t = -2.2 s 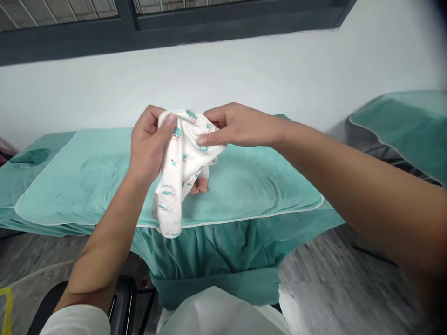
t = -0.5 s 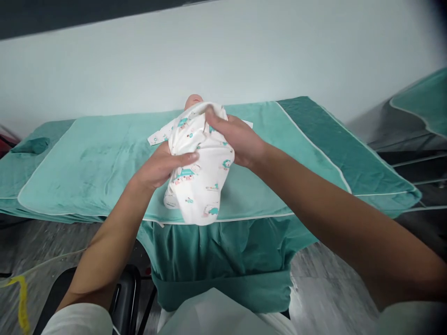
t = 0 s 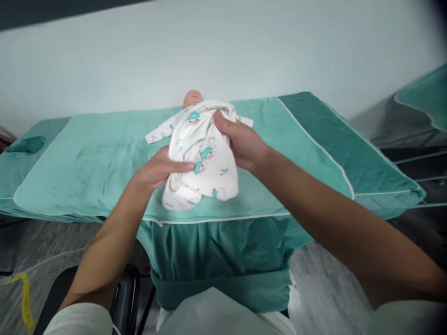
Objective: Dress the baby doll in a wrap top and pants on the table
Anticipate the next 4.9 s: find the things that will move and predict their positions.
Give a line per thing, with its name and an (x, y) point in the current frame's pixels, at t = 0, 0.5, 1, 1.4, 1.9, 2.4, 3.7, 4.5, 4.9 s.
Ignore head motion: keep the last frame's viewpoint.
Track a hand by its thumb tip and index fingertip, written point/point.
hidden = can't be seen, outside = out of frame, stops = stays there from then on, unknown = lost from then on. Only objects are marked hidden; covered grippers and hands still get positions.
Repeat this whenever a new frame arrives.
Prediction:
white printed baby pants: (201, 156) (198, 161) (203, 193) (203, 198) (204, 176) (212, 165) (199, 156) (203, 154) (201, 151)
left hand: (194, 161)/(197, 146) (198, 137)/(196, 129) (211, 175)/(210, 176) (210, 177)/(213, 176) (211, 161)/(210, 150) (206, 145)/(212, 137) (202, 140)/(196, 141) (207, 142)/(199, 141) (195, 131)/(192, 131)
right hand: (210, 110)/(193, 119) (195, 137)/(185, 138) (213, 176)/(215, 179) (217, 177)/(216, 179) (220, 157)/(223, 157) (224, 155)/(221, 150) (195, 145)/(198, 146) (205, 132)/(204, 138) (200, 157)/(200, 150)

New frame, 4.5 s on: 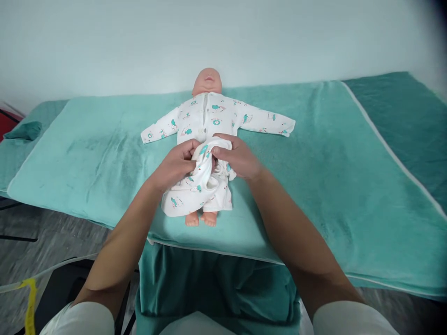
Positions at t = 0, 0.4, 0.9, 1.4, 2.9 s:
left hand: (211, 165)/(201, 158) (197, 140)/(192, 140) (197, 145)/(196, 144) (197, 175)/(199, 172) (199, 160)/(198, 156)
right hand: (208, 151)/(209, 154) (197, 190)/(201, 173) (195, 183)/(195, 171) (205, 161)/(206, 159) (200, 154)/(193, 154)

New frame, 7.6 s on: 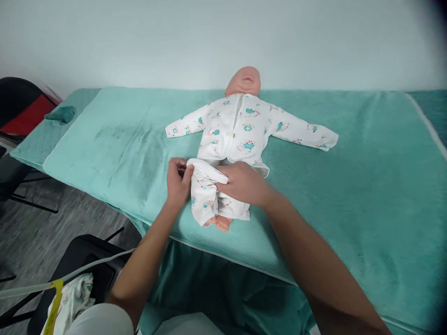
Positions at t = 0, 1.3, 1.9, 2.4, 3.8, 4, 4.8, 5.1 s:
white printed baby pants: (212, 193) (215, 194) (219, 196) (219, 196) (221, 179) (224, 166) stops
white printed wrap top: (237, 128) (237, 128) (237, 122) (244, 135) (245, 114) stops
left hand: (191, 164)/(186, 166) (191, 153)/(187, 154) (217, 150)/(220, 152) (172, 142)/(167, 147) (206, 145)/(200, 149) (206, 121)/(197, 126) (209, 129)/(205, 134) (208, 126)/(211, 131)
right hand: (214, 181)/(217, 186) (212, 176)/(215, 176) (237, 156)/(238, 160) (321, 158)/(323, 168) (260, 156)/(267, 160) (260, 133)/(271, 137) (252, 148)/(256, 150) (251, 135)/(267, 145)

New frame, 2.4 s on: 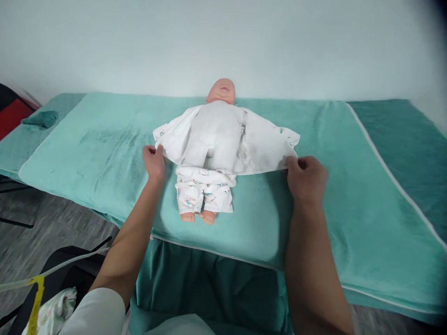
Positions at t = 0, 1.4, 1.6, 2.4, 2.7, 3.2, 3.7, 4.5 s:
white printed baby pants: (205, 191) (206, 176) (209, 165) (208, 168) stops
white printed wrap top: (225, 138) (224, 119) stops
left hand: (161, 145)/(157, 149) (191, 146)/(187, 150) (191, 125)/(183, 130) (194, 132)/(191, 137) (193, 130)/(197, 134) (192, 127)/(201, 129) (192, 133)/(198, 129) (194, 145)/(193, 138)
right hand: (288, 156)/(290, 164) (238, 154)/(244, 158) (238, 135)/(247, 139) (232, 148)/(236, 150) (231, 137)/(245, 146) (229, 135)/(239, 135) (227, 140)/(238, 137) (227, 145)/(229, 142)

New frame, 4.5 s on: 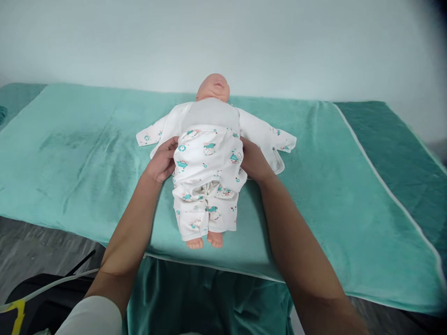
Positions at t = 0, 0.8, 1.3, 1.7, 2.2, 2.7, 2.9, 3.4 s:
white printed baby pants: (207, 180) (206, 174) (207, 179) (207, 182) (207, 177) (210, 172) (209, 173) (211, 166)
left hand: (187, 152)/(185, 145) (189, 138)/(191, 137) (186, 133)/(184, 130) (201, 138)/(191, 127) (200, 119)/(190, 118) (195, 110)/(188, 114) (198, 111)/(192, 116) (189, 104)/(187, 111)
right hand: (224, 151)/(224, 148) (228, 143)/(230, 148) (238, 136)/(239, 135) (223, 146)/(229, 135) (216, 129)/(227, 129) (217, 110)/(226, 115) (222, 114)/(229, 124) (225, 105)/(231, 113)

